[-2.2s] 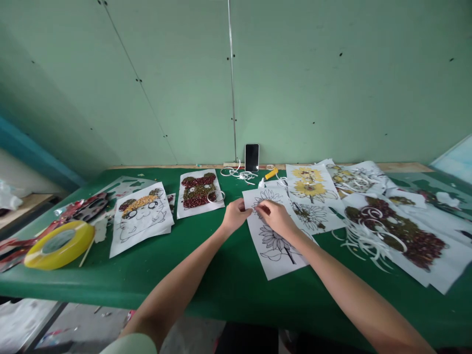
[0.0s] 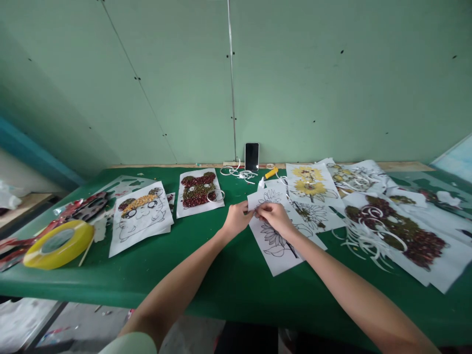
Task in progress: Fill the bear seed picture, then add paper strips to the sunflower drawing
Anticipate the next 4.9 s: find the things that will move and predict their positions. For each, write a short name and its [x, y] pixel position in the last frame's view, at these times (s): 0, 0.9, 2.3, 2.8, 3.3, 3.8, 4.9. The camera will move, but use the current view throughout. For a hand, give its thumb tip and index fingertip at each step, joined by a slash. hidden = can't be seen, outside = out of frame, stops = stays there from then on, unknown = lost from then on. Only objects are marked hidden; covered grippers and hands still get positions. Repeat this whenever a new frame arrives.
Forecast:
black-and-white sunflower drawing sheet: [279, 228] [275, 229] [274, 231] [269, 232] [265, 232] [263, 233] [272, 225]
left hand: [252, 212]/[254, 212] [254, 209]/[255, 202] [257, 206]/[253, 212] [253, 206]/[241, 214] [253, 204]/[239, 213] [251, 203]/[238, 212] [250, 208]/[247, 214]
right hand: [257, 210]/[257, 215] [257, 208]/[258, 209] [257, 208]/[258, 212] [256, 210]/[257, 214] [254, 212]/[256, 217] [254, 212]/[255, 217] [259, 207]/[255, 205]

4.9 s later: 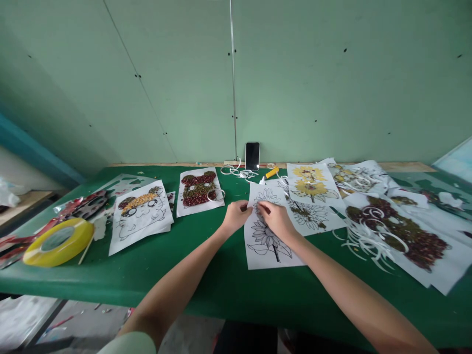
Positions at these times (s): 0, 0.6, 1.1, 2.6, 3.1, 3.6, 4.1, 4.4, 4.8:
right hand: [260, 207]/[255, 204] [260, 207]/[254, 206] [260, 207]/[254, 209] [260, 209]/[256, 212] stops

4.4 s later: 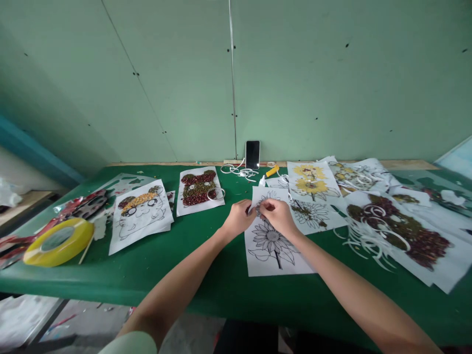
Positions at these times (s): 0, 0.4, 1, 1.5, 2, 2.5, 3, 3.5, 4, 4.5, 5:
left hand: [253, 208]/[245, 213] [254, 209]/[246, 214] [254, 203]/[251, 208] [253, 200]/[246, 209] [251, 202]/[241, 210] [254, 205]/[245, 212] [254, 202]/[247, 212] [254, 203]/[248, 213] [255, 203]/[248, 213] [254, 202]/[250, 210] [255, 205]/[254, 207]
right hand: [260, 207]/[260, 211] [259, 207]/[259, 210] [260, 208]/[250, 203] [257, 211]/[248, 210] [257, 207]/[252, 207] [257, 205]/[256, 208] [256, 205]/[255, 209] [256, 205]/[256, 209] [257, 207]/[257, 210] [259, 206]/[258, 209] [258, 204]/[254, 207]

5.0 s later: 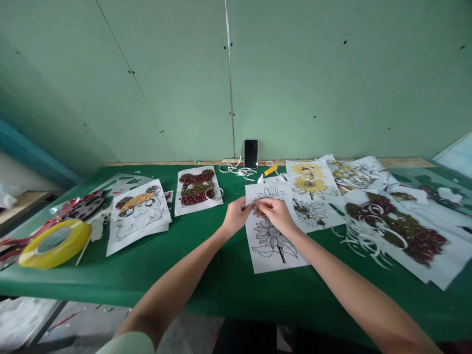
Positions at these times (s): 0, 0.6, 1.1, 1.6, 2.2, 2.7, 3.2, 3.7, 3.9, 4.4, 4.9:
left hand: [254, 204]/[253, 207] [252, 198]/[238, 210] [255, 200]/[240, 210] [252, 203]/[243, 212] [251, 203]/[238, 210] [252, 206]/[241, 213] stops

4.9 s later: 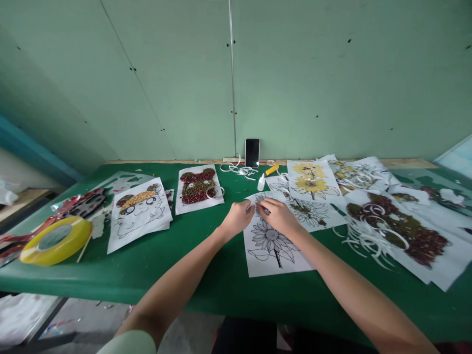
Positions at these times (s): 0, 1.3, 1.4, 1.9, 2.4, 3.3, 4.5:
black-and-white sunflower drawing sheet: [271, 229] [272, 229] [272, 229] [271, 227] [266, 223] [260, 225] [265, 232]
thin white paper strip: hidden hidden [257, 203] [259, 200] [269, 193] [314, 172] [295, 177]
left hand: [253, 206]/[244, 213] [253, 206]/[244, 213] [253, 207]/[245, 213] [251, 204]/[242, 211] [241, 201]/[235, 202] [235, 202]/[232, 191] [232, 198]/[235, 204]
right hand: [260, 207]/[255, 210] [261, 207]/[258, 210] [261, 206]/[259, 211] [264, 203]/[262, 206] [276, 194]/[274, 196] [318, 176]/[316, 175] [301, 178]/[300, 179]

